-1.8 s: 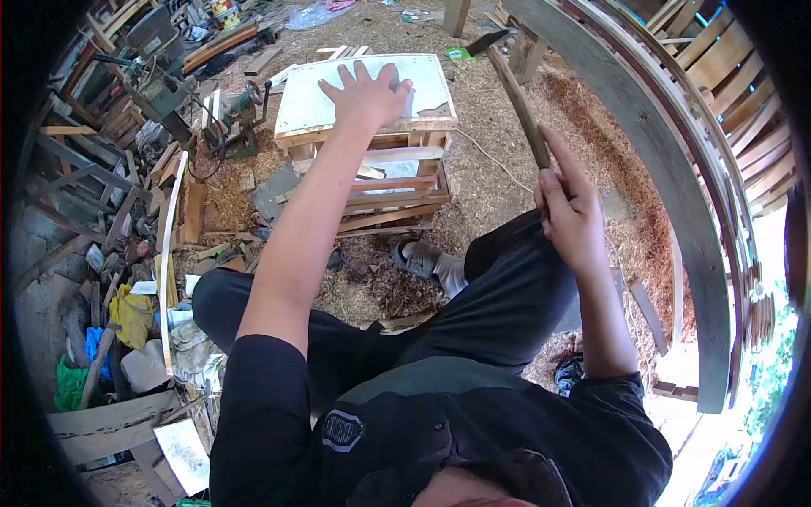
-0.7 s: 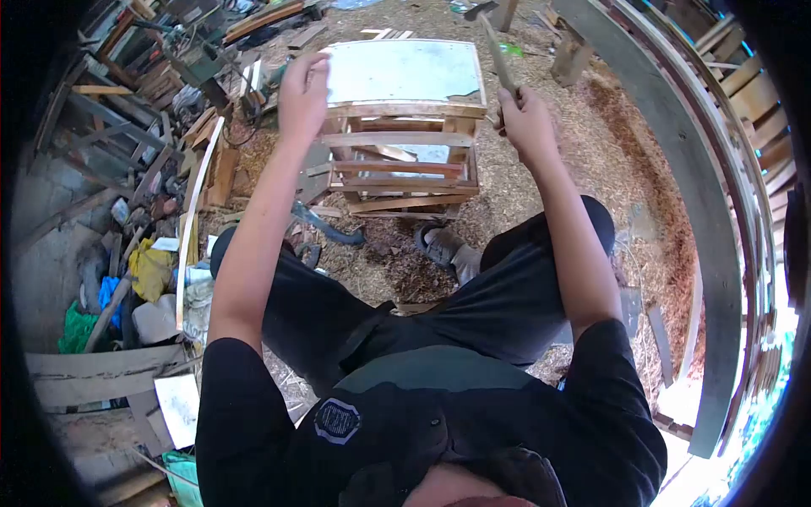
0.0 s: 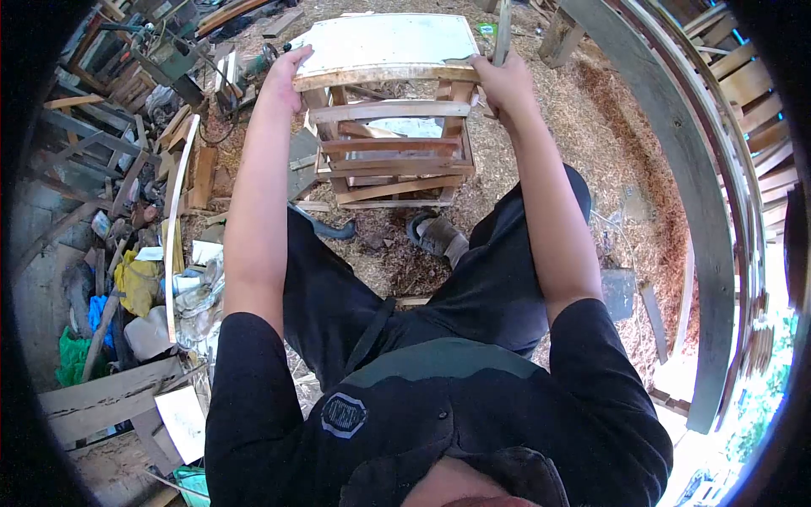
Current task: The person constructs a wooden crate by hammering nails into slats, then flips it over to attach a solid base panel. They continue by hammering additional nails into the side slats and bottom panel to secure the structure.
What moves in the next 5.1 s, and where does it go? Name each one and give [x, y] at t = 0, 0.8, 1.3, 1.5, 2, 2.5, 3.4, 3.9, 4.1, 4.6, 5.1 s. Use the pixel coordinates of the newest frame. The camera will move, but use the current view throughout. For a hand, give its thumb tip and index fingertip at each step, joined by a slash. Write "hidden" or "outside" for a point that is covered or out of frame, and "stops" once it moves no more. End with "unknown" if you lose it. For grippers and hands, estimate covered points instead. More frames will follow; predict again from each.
wooden-handled hammer: [503, 32] [502, 36] [453, 19] [344, 28] [228, 86] [369, 126] [461, 125] [394, 36] [269, 67] [224, 123] [246, 62]
slatted wooden crate with white base panel: [388, 99] [387, 102] [314, 123] [250, 176] [214, 235] [201, 153] [346, 136] [327, 142] [318, 149] [310, 155] [309, 153]
left hand: [308, 46]/[320, 50] [307, 49]/[320, 58] [187, 81]/[217, 80] [142, 165]/[161, 153] [147, 261]/[163, 248] [246, 274]/[199, 266] [327, 240]/[292, 199] [322, 243]/[287, 207] [319, 245]/[267, 193] [315, 240]/[260, 189] [316, 241]/[260, 192]
right hand: [472, 57]/[484, 67] [468, 64]/[482, 66] [406, 26]/[423, 38] [307, 63]/[328, 65] [216, 131]/[229, 119] [356, 91]/[342, 93] [456, 124]/[439, 127] [387, 80]/[403, 76] [285, 104]/[304, 94] [253, 134]/[260, 118] [239, 98]/[252, 78]

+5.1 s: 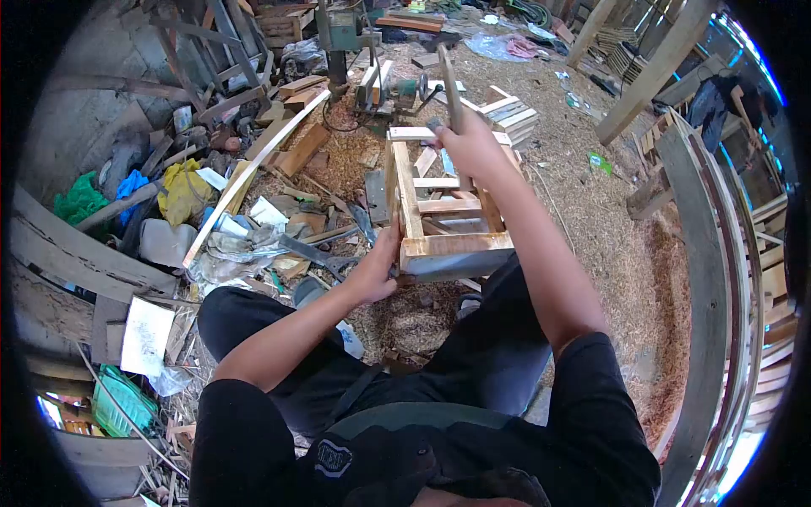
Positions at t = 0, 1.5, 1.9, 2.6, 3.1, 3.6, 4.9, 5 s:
wooden-handled hammer: [452, 99] [575, 169] [465, 110] [388, 130] [392, 229] [394, 280] [444, 260] [451, 269]
slatted wooden crate with white base panel: [451, 205] [453, 198] [352, 186] [334, 231] [338, 227] [350, 236] [365, 216] [369, 222]
left hand: [410, 278]/[393, 210] [378, 192]/[366, 171] [258, 187]/[288, 180] [277, 193]/[290, 196] [319, 186]/[290, 186] [311, 195]/[318, 187] [406, 217]/[406, 198] [426, 232]/[425, 203]
right hand: [433, 124]/[445, 114] [561, 159]/[558, 165] [449, 104]/[442, 109] [372, 130]/[364, 135] [401, 265]/[402, 268] [399, 307]/[395, 314] [420, 273]/[421, 279] [430, 282]/[425, 285]

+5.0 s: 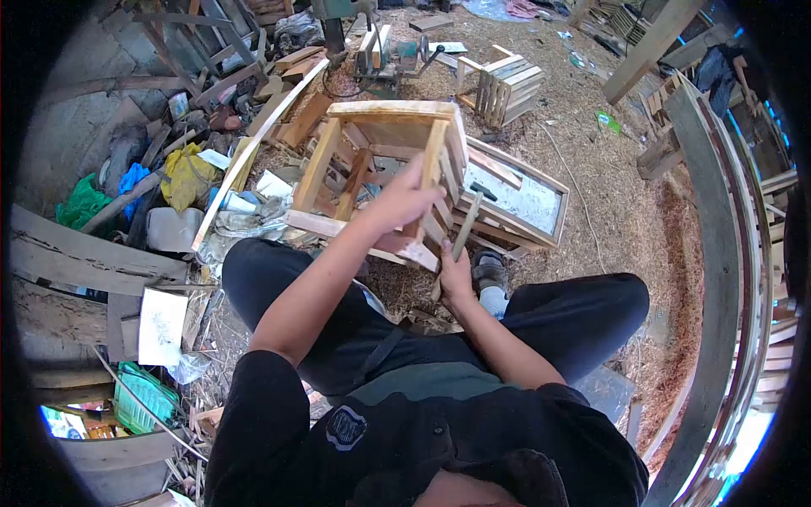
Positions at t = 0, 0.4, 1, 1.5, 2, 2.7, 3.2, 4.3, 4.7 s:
wooden-handled hammer: [466, 226] [516, 253] [595, 184] [570, 162] [593, 211] [455, 252] [450, 233] [455, 200] [449, 201]
slatted wooden crate with white base panel: [380, 180] [452, 192] [470, 192] [464, 194] [464, 221] [468, 250] [468, 253] [462, 238] [459, 236]
left hand: [440, 187]/[437, 158] [528, 223]/[514, 197] [540, 237]/[538, 194] [382, 229]/[391, 231] [379, 185]/[398, 201] [418, 194]/[428, 210] [415, 190]/[422, 211] [424, 156]/[426, 180] [424, 157]/[425, 180]
right hand: [445, 240]/[440, 244] [507, 258]/[490, 257] [575, 186]/[565, 198] [540, 172]/[544, 177] [572, 253]/[569, 262] [477, 276]/[490, 279] [468, 265]/[474, 276] [462, 228]/[461, 263] [455, 229]/[458, 253]

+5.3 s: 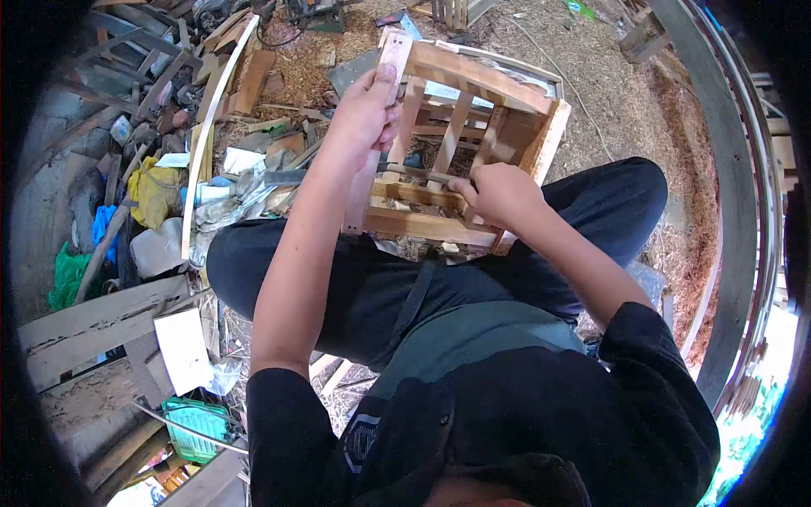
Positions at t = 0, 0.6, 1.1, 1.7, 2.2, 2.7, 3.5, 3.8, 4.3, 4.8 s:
wooden-handled hammer: [418, 174] [419, 174] [461, 174] [497, 212] [477, 174] [455, 158] [351, 163] [335, 164] [318, 168] [337, 161]
slatted wooden crate with white base panel: [454, 146] [456, 138] [457, 144] [444, 175] [435, 174] [417, 167] [328, 178] [328, 172] [323, 172] [319, 171]
left hand: [392, 66]/[399, 94] [409, 62]/[415, 90] [398, 63]/[407, 90] [359, 109]/[381, 134] [359, 115]/[379, 136] [351, 109]/[372, 131] [256, 140]/[290, 155] [229, 143]/[265, 156] unknown
right hand: [454, 184]/[483, 195] [445, 173]/[449, 172] [512, 202]/[500, 183] [491, 203]/[500, 185] [566, 179]/[536, 203] [507, 134]/[504, 177] [372, 119]/[384, 156] [469, 139]/[468, 214] [453, 202]/[438, 241] [399, 214]/[400, 224]

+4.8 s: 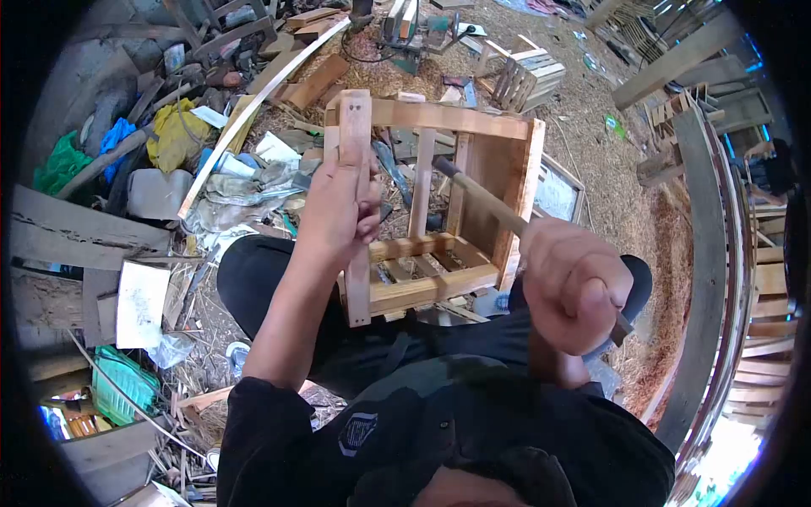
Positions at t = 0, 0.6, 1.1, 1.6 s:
wooden-handled hammer: [497, 209] [446, 170] [454, 190] [465, 202]
slatted wooden crate with white base panel: [431, 203] [423, 203] [424, 201] [408, 198]
right hand: [540, 263]/[521, 270] [455, 166]/[448, 174] [444, 177]/[446, 181] [510, 219]/[498, 228]

